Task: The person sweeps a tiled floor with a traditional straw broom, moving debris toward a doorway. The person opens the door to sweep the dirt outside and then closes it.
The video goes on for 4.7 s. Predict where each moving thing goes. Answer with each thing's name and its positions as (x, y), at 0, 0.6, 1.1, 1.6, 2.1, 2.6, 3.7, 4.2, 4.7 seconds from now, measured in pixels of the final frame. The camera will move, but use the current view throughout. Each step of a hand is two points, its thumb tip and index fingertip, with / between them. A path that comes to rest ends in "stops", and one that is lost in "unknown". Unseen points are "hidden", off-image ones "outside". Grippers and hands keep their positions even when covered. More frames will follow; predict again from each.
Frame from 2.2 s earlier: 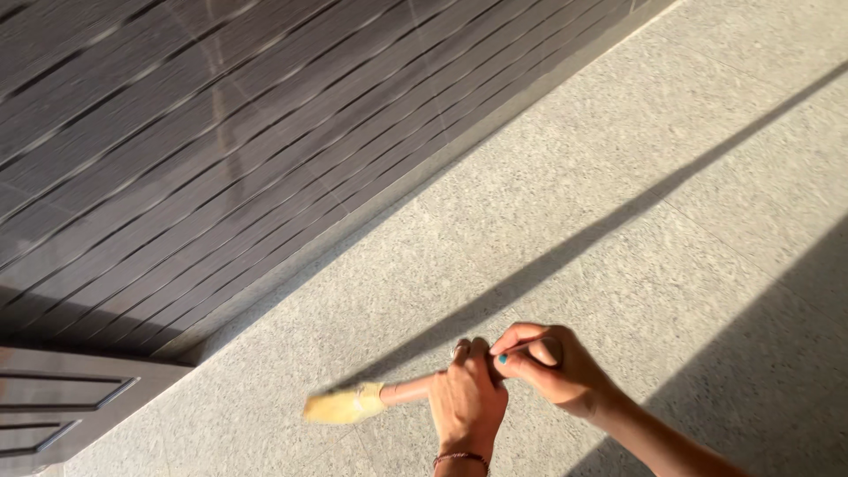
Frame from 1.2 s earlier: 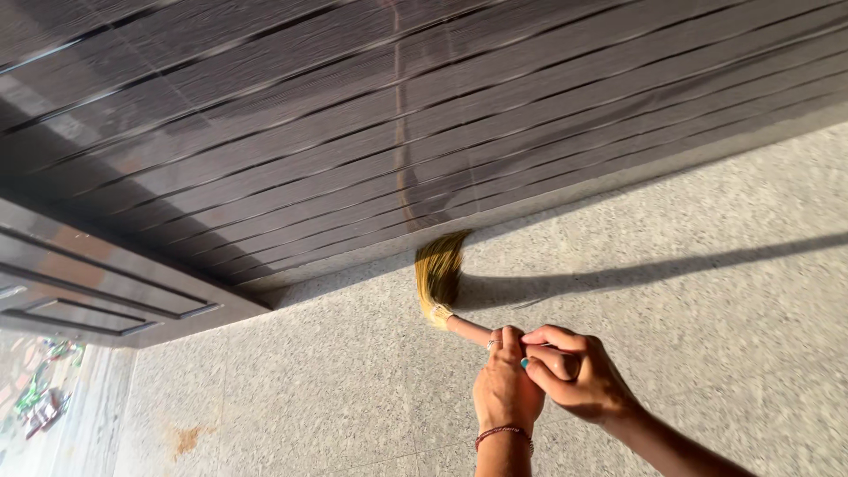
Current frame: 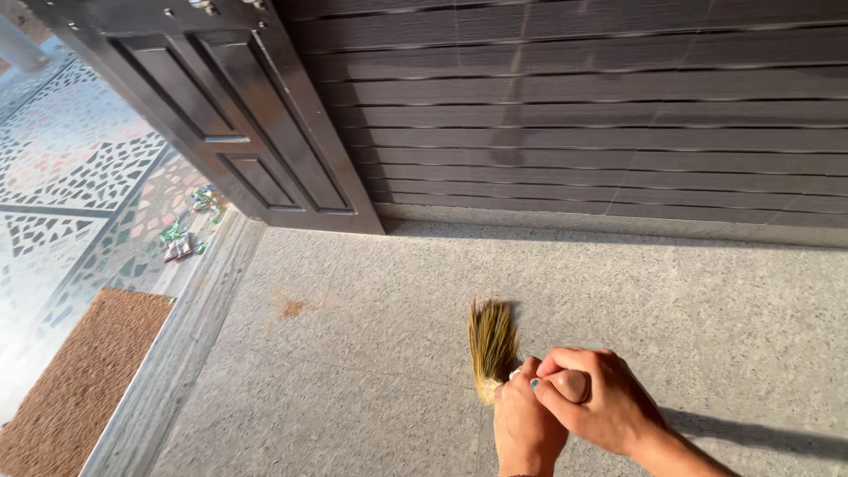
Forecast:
straw broom with pink handle: (498, 378) (338, 410) (453, 449) (348, 390) (468, 354) (352, 341) (306, 357) (212, 354) (192, 364)
left hand: (558, 381)/(536, 360) (427, 404)/(411, 387) (454, 456)/(435, 443) (415, 348)/(405, 339) (483, 352)/(458, 347) (417, 308)/(410, 300) (167, 412)/(141, 429) outside outside
right hand: (536, 385)/(544, 375) (434, 412)/(416, 396) (440, 447)/(434, 450) (432, 343)/(414, 340) (462, 333)/(452, 346) (440, 310)/(414, 306) (302, 320)/(302, 319) (206, 311)/(194, 312) (178, 312)/(169, 312)

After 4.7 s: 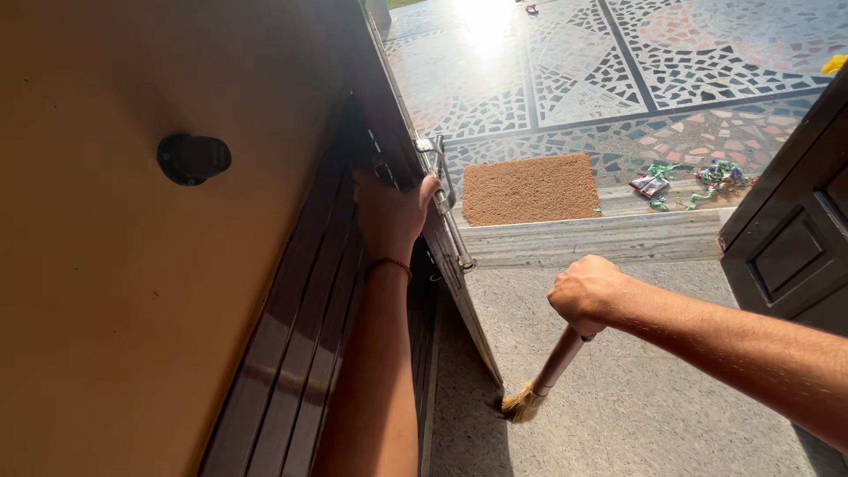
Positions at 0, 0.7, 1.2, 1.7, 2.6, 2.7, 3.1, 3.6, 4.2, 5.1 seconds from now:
straw broom with pink handle: (549, 375) (553, 401) (581, 439) (537, 340) (445, 424) (447, 424) (416, 407) (423, 380) (522, 405) outside
dark brown paneled door leaf: (404, 146) (461, 99) (435, 103) (370, 218) stops
left hand: (434, 182)/(374, 175) (563, 96)/(553, 113) (595, 111)/(585, 124) (541, 269)/(521, 236) (489, 419)/(478, 389) (492, 423)/(482, 393) (482, 420)/(477, 396) (494, 429)/(497, 409) (569, 427)/(577, 414) outside
right hand: (595, 330)/(590, 316) (616, 378)/(621, 366) (592, 400)/(599, 403) (584, 353)/(591, 360) (468, 428)/(470, 429) (471, 416)/(480, 442) (450, 438)/(454, 448) (395, 430)/(408, 436) (559, 455)/(568, 462) outside

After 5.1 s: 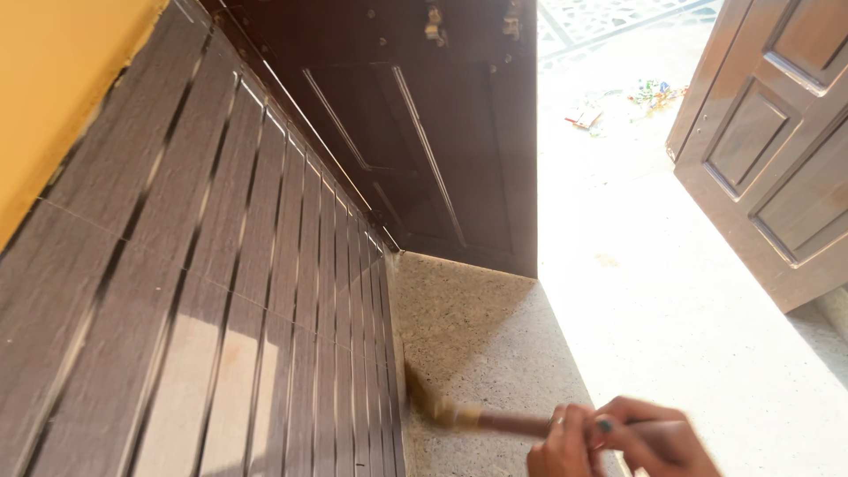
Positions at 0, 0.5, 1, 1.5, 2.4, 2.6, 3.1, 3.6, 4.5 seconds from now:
straw broom with pink handle: (493, 423) (565, 360) (557, 392) (610, 366) (703, 337) (711, 282) (697, 165) (653, 163) outside
dark brown paneled door leaf: (417, 119) (417, 119) (417, 119) (417, 119) (417, 119) (417, 119) (417, 119) (455, 42) hidden
left hand: (594, 431)/(585, 420) (640, 401)/(632, 395) (735, 423)/(691, 395) (713, 391)/(718, 366) (816, 373)/(820, 353) (780, 317)/(799, 307) (575, 227)/(592, 188) (525, 216)/(515, 204) outside
right hand: (600, 429)/(591, 437) (637, 416)/(640, 408) (714, 380)/(706, 398) (684, 376)/(688, 382) (797, 348)/(801, 354) (773, 296)/(787, 302) (772, 200)/(778, 231) (696, 168)/(699, 187) outside

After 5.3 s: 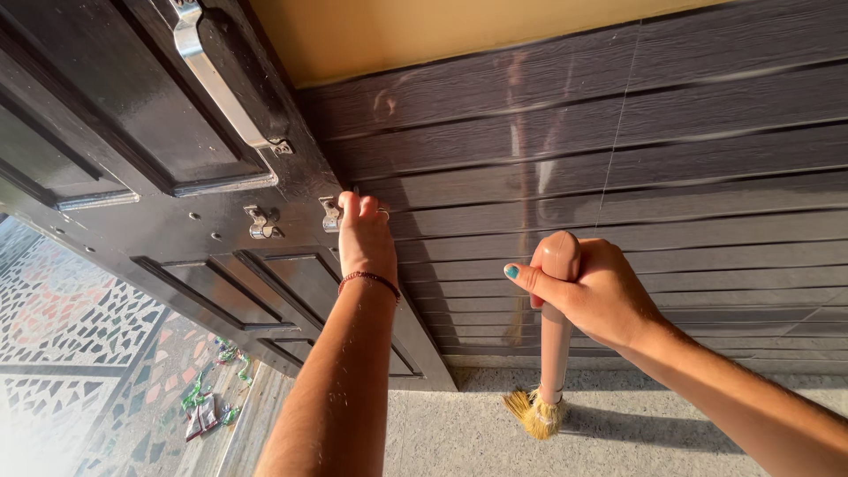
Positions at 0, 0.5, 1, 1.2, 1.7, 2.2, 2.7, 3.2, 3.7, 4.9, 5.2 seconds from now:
straw broom with pink handle: (553, 371) (560, 367) (593, 379) (600, 384) (635, 404) (613, 424) (551, 475) (533, 445) (550, 452) (636, 399) (624, 433)
dark brown paneled door leaf: (172, 192) (168, 188) (178, 278) (145, 333) outside outside stops
left hand: (378, 263)/(371, 232) (390, 237)/(384, 215) (409, 391)/(400, 372) (416, 451)/(397, 443) outside outside outside/(585, 426) (639, 458)/(584, 409) (657, 436)/(600, 400) (720, 401)/(669, 361) (753, 422)/(697, 379)
right hand: (517, 274)/(541, 299) (524, 268)/(543, 290) (535, 288)/(544, 293) (538, 294)/(547, 298) (550, 347)/(567, 350) (548, 353)/(558, 355) (613, 462)/(606, 456) (634, 430)/(647, 448) (663, 403)/(681, 431) (710, 368)/(712, 387) (755, 365)/(744, 383)

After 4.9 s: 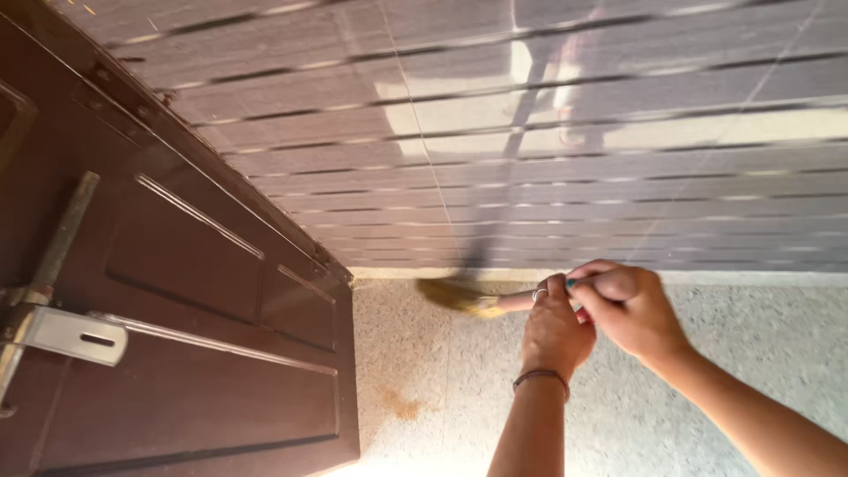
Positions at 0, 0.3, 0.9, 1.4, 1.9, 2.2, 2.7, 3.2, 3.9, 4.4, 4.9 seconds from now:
straw broom with pink handle: (513, 302) (490, 325) (531, 349) (623, 219) (670, 205) (639, 162) (556, 17) outside outside outside outside
dark brown paneled door leaf: (139, 285) (139, 285) (139, 285) (139, 285) (139, 285) outside outside outside outside outside outside
left hand: (583, 317)/(558, 278) (598, 337)/(572, 296) (635, 351)/(602, 311) (682, 237)/(627, 181) outside (10, 218)/outside (105, 105)/(62, 122) outside outside outside (293, 36)/outside
right hand: (573, 289)/(570, 304) (609, 293)/(594, 305) (613, 310)/(606, 325) (660, 172)/(653, 182) outside outside outside outside outside outside outside

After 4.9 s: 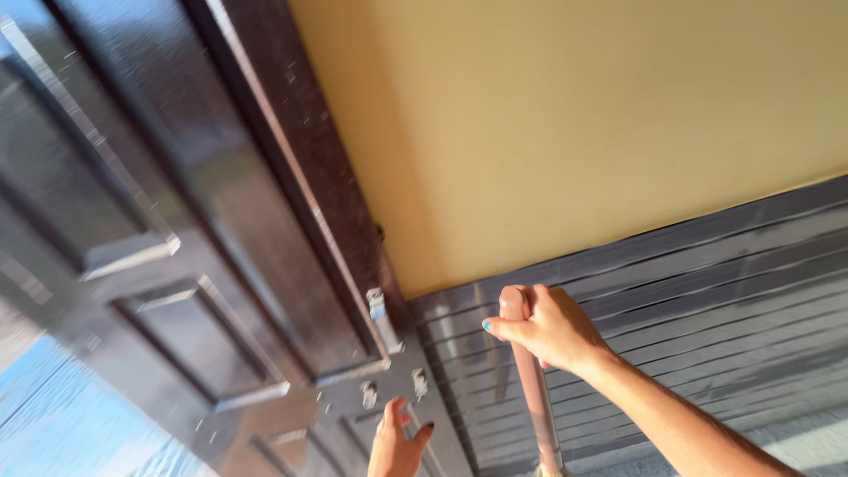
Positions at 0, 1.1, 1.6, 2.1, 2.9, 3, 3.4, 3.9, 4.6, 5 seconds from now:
straw broom with pink handle: (539, 411) outside outside outside outside outside outside outside outside outside
left hand: (429, 428)/(398, 400) outside outside outside unknown
right hand: (489, 327)/(526, 334) outside outside outside outside outside outside outside outside outside

